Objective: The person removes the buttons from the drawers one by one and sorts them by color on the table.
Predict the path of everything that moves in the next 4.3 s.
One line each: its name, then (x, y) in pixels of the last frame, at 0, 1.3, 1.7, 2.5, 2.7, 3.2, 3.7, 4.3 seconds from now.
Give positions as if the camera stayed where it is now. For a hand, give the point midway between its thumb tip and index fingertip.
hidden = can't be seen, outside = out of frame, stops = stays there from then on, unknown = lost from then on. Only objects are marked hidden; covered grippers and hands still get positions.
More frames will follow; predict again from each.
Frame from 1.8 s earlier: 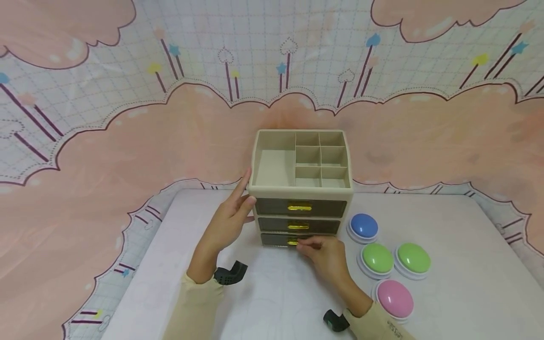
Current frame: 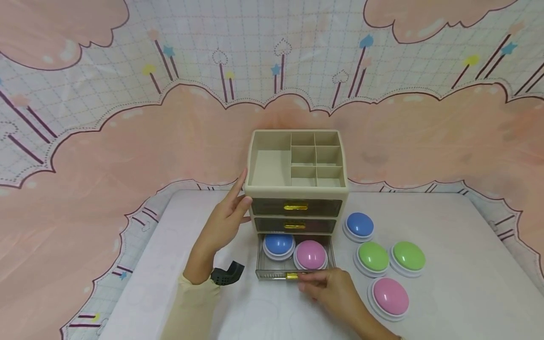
pink button with white base: (310, 255) (308, 256) (309, 263) (310, 262) (310, 261) (311, 257) (316, 257) (361, 260)
right hand: (292, 282) (295, 257) (298, 263) (301, 262) (301, 262) (301, 257) (306, 257) (351, 260)

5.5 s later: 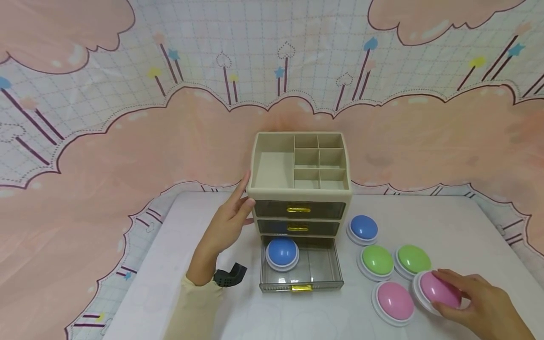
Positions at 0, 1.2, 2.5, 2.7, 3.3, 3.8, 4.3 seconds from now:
pink button with white base: (438, 292) (435, 301) stops
right hand: (425, 288) (420, 301) (381, 280) (362, 272) (306, 260) (279, 255) (267, 254)

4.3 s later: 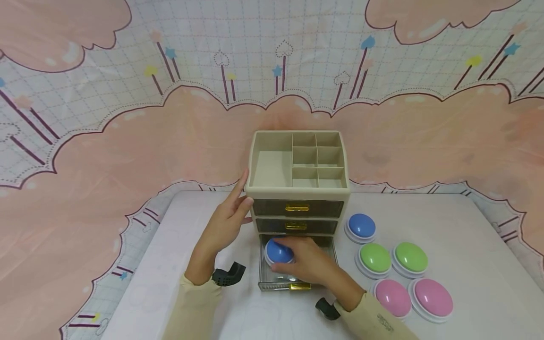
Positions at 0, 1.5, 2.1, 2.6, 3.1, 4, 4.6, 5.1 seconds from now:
blue button with white base: (280, 252) (285, 259) (293, 260) (320, 255) (359, 245) (396, 227) stops
right hand: (266, 253) (272, 257) (280, 257) (306, 252) (346, 243) (384, 220) stops

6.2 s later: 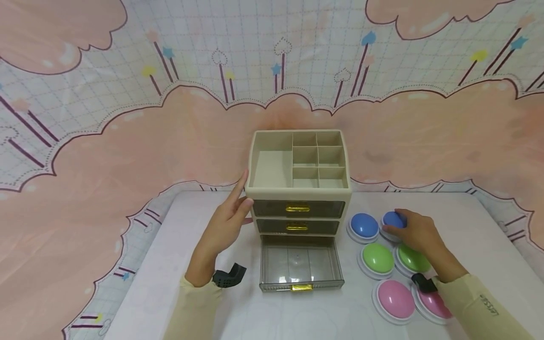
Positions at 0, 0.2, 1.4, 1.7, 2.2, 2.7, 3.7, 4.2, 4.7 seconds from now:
clear drawer with gold handle: (301, 267) (301, 267) (301, 267) (301, 267) (301, 267) (301, 267) (297, 261) (296, 255) (296, 249)
right hand: (384, 220) (384, 221) (382, 222) (375, 223) (346, 249) (325, 282) (320, 273) (316, 262) (316, 251)

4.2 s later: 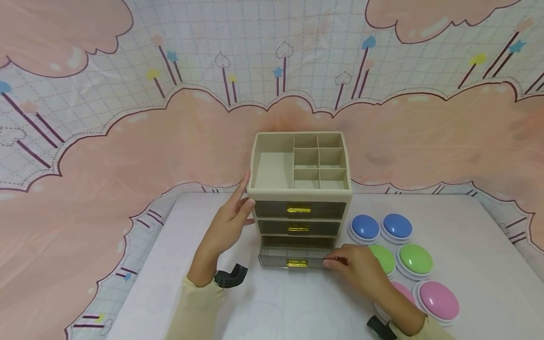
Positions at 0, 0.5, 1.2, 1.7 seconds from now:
right hand: (318, 263) (317, 252) (297, 257) (292, 257)

